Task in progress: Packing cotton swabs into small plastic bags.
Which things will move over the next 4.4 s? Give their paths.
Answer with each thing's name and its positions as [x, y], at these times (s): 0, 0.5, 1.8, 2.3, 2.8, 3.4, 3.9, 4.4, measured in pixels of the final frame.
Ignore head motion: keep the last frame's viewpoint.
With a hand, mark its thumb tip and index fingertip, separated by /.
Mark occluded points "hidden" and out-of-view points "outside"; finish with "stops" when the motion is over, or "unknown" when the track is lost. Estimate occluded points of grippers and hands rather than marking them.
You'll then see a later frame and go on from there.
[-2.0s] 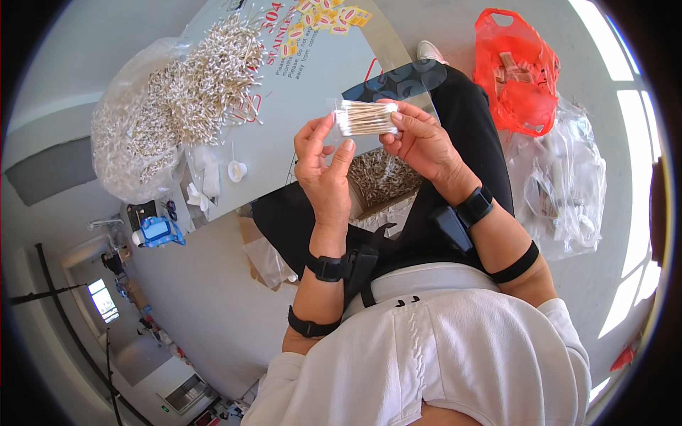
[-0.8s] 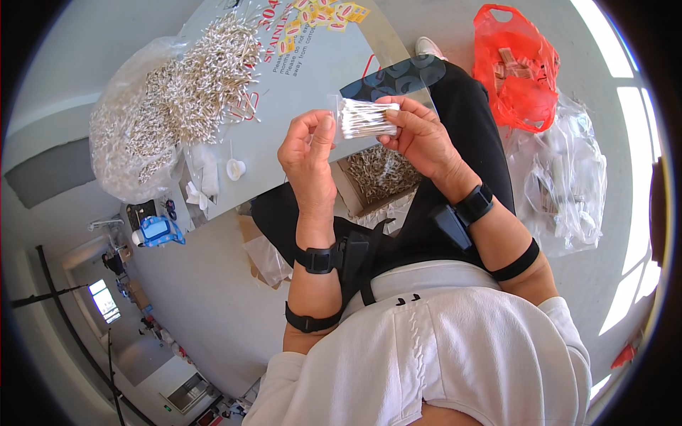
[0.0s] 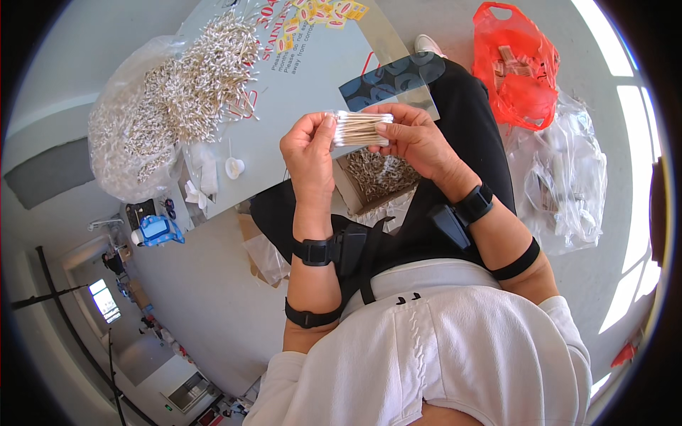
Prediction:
small clear bag of cotton swabs: [361, 129] [371, 114] [389, 130] [389, 136] [369, 128] [361, 127] stops
left hand: [330, 117]/[332, 114] [364, 135]/[344, 123] [368, 158]/[372, 151] [379, 168]/[378, 161] [337, 149]/[338, 144] [332, 142]/[330, 145] stops
right hand: [380, 122]/[366, 112] [390, 126]/[377, 102] [404, 133]/[390, 104] [404, 137]/[392, 109] [388, 133]/[373, 113] [391, 123]/[365, 111] [393, 126]/[368, 105] [392, 129]/[368, 105]

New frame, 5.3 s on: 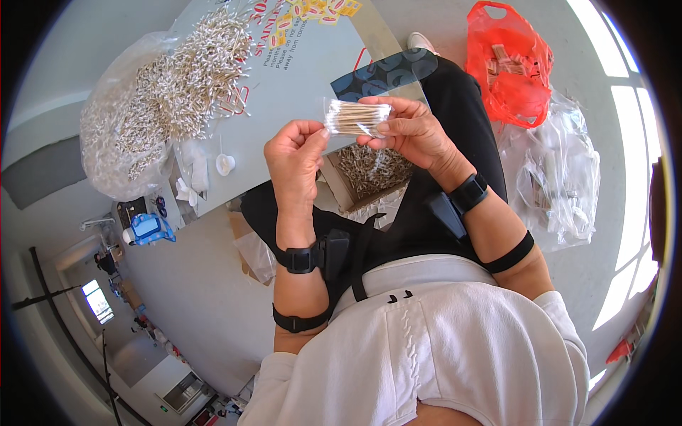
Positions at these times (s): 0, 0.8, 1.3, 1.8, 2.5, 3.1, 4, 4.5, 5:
small clear bag of cotton swabs: [357, 118] [370, 102] [377, 99] [376, 101] [368, 108] [367, 109] [366, 106] [365, 105] [364, 101]
wooden cotton swab: hidden [297, 121] [287, 105] stops
wooden cotton swab: hidden hidden hidden hidden [313, 127] [312, 131] [345, 114] hidden hidden
left hand: [325, 129]/[323, 131] [276, 131]/[276, 134] [262, 113]/[262, 118] [246, 106]/[244, 112] [295, 144]/[294, 141] [291, 145]/[288, 142] [336, 125]/[324, 114] [347, 126]/[329, 111] [344, 124]/[337, 122]
right hand: [382, 124]/[362, 101] [400, 111]/[380, 90] [406, 108]/[387, 87] [405, 109]/[387, 89] [399, 111]/[378, 91] [397, 112]/[375, 94] [389, 113]/[372, 92] [389, 116]/[373, 91] [392, 113]/[380, 80]

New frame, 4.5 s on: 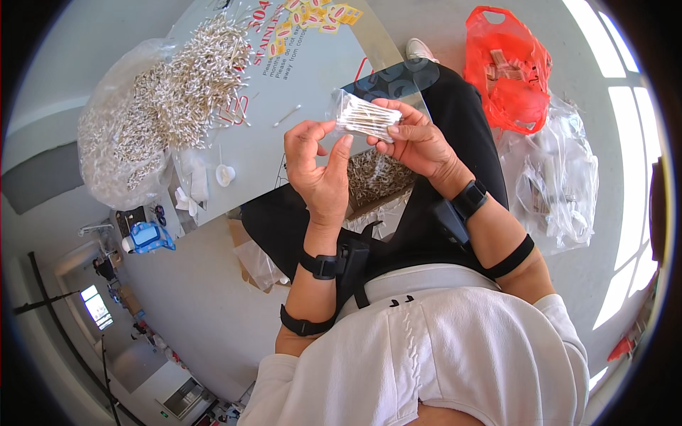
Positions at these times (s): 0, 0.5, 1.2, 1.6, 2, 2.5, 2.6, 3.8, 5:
small clear bag of cotton swabs: [368, 117] [366, 113] [362, 123] [362, 124] [365, 126] [365, 129] [366, 131] [363, 123] [357, 109]
left hand: [350, 139]/[332, 125] [346, 136]/[339, 135] [358, 136]/[353, 129] [357, 134]/[351, 131] [355, 135]/[352, 135] [363, 132]/[357, 125] [368, 135]/[361, 129] [355, 129]/[351, 129] [378, 148]/[370, 111]
right hand: [391, 128]/[375, 102] [394, 125]/[383, 92] [379, 127]/[381, 122] [378, 128]/[382, 124] [378, 132]/[383, 128] [377, 130]/[385, 127] [378, 131]/[383, 128] [378, 125]/[381, 121] [381, 137]/[383, 133]

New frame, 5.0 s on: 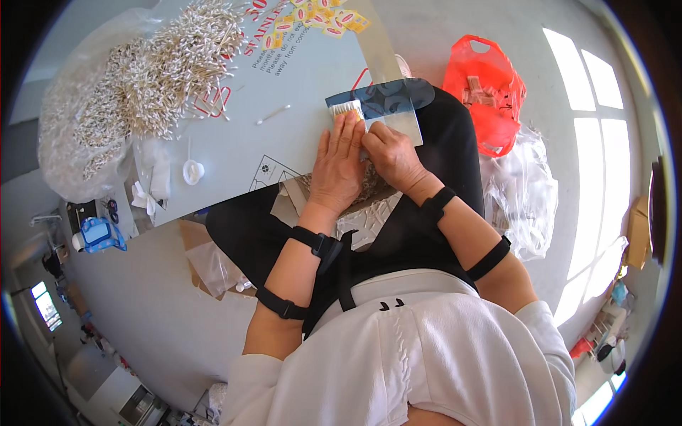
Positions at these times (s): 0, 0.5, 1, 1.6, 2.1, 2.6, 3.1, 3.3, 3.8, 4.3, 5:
small clear bag of cotton swabs: [347, 117] [355, 142] [351, 138] [350, 133] [356, 135] [357, 128] [355, 131] [350, 133] [357, 131] stops
left hand: [362, 159]/[361, 121] [341, 147]/[345, 133] [338, 140]/[337, 141] [342, 140]/[339, 129] [351, 139]/[350, 126] [353, 129]/[349, 124] [338, 132]/[338, 132] [336, 130]/[337, 132] [338, 136]/[336, 136] [337, 138]/[337, 134] [350, 127]/[341, 131]
right hand: [369, 148]/[371, 145] [370, 138]/[375, 134] [369, 138]/[372, 131] [367, 132]/[365, 125] [367, 141]/[364, 128] [369, 132]/[368, 123] [367, 124]/[369, 119] [356, 129]/[358, 124] [377, 127]/[379, 123] [380, 123]/[378, 112] [373, 121]/[378, 119]

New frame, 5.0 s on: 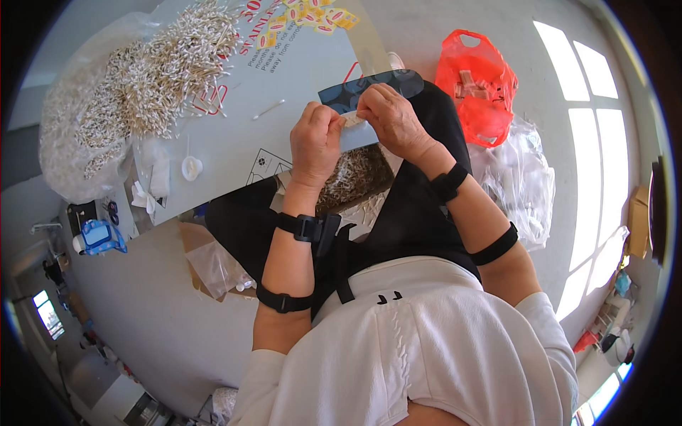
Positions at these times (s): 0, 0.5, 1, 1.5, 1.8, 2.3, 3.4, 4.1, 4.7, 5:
small clear bag of cotton swabs: [353, 119] [347, 113] [343, 114] [335, 119] [338, 126] [333, 124] [332, 125] [340, 135] [343, 151] [340, 155]
left hand: [342, 119]/[333, 122] [328, 120]/[324, 127] [339, 130]/[332, 140] [339, 131]/[327, 140] [339, 133]/[335, 142] [328, 139]/[324, 146] [318, 140]/[315, 148] [332, 150]/[319, 119] [338, 166]/[332, 137] [340, 166]/[330, 139]
right hand: [364, 111]/[368, 109] [370, 113]/[368, 100] [357, 113]/[341, 98] [350, 117]/[330, 102] [350, 120]/[327, 108] [349, 141]/[334, 93] [350, 122]/[341, 103] [340, 153]/[340, 122] [347, 159]/[344, 135] [346, 161]/[343, 140]

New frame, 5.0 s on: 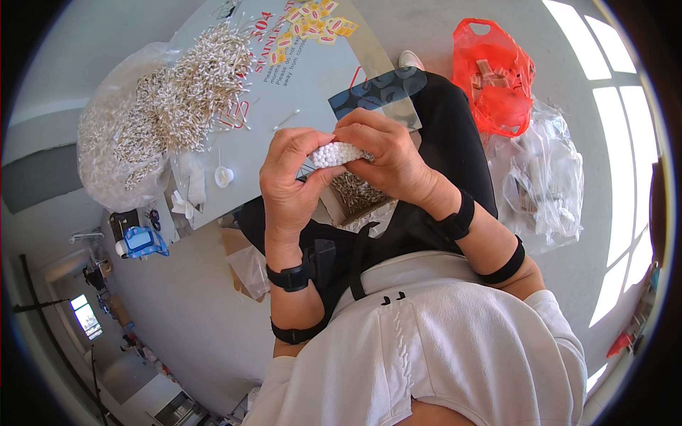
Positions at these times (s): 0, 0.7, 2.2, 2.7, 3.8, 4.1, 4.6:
small clear bag of cotton swabs: [338, 154] [333, 153] [343, 147] [343, 135] [341, 151] [343, 154] [341, 157]
left hand: [340, 164]/[325, 141] [348, 165]/[330, 142] [349, 158]/[330, 137] [333, 149]/[322, 127] [353, 163]/[339, 134] [357, 168]/[344, 137] [355, 162]/[342, 142]
right hand: [348, 160]/[338, 141] [344, 162]/[337, 142] [346, 157]/[344, 140] [347, 154]/[350, 140] [356, 156]/[344, 135] [362, 153]/[348, 136] [362, 156]/[347, 138]

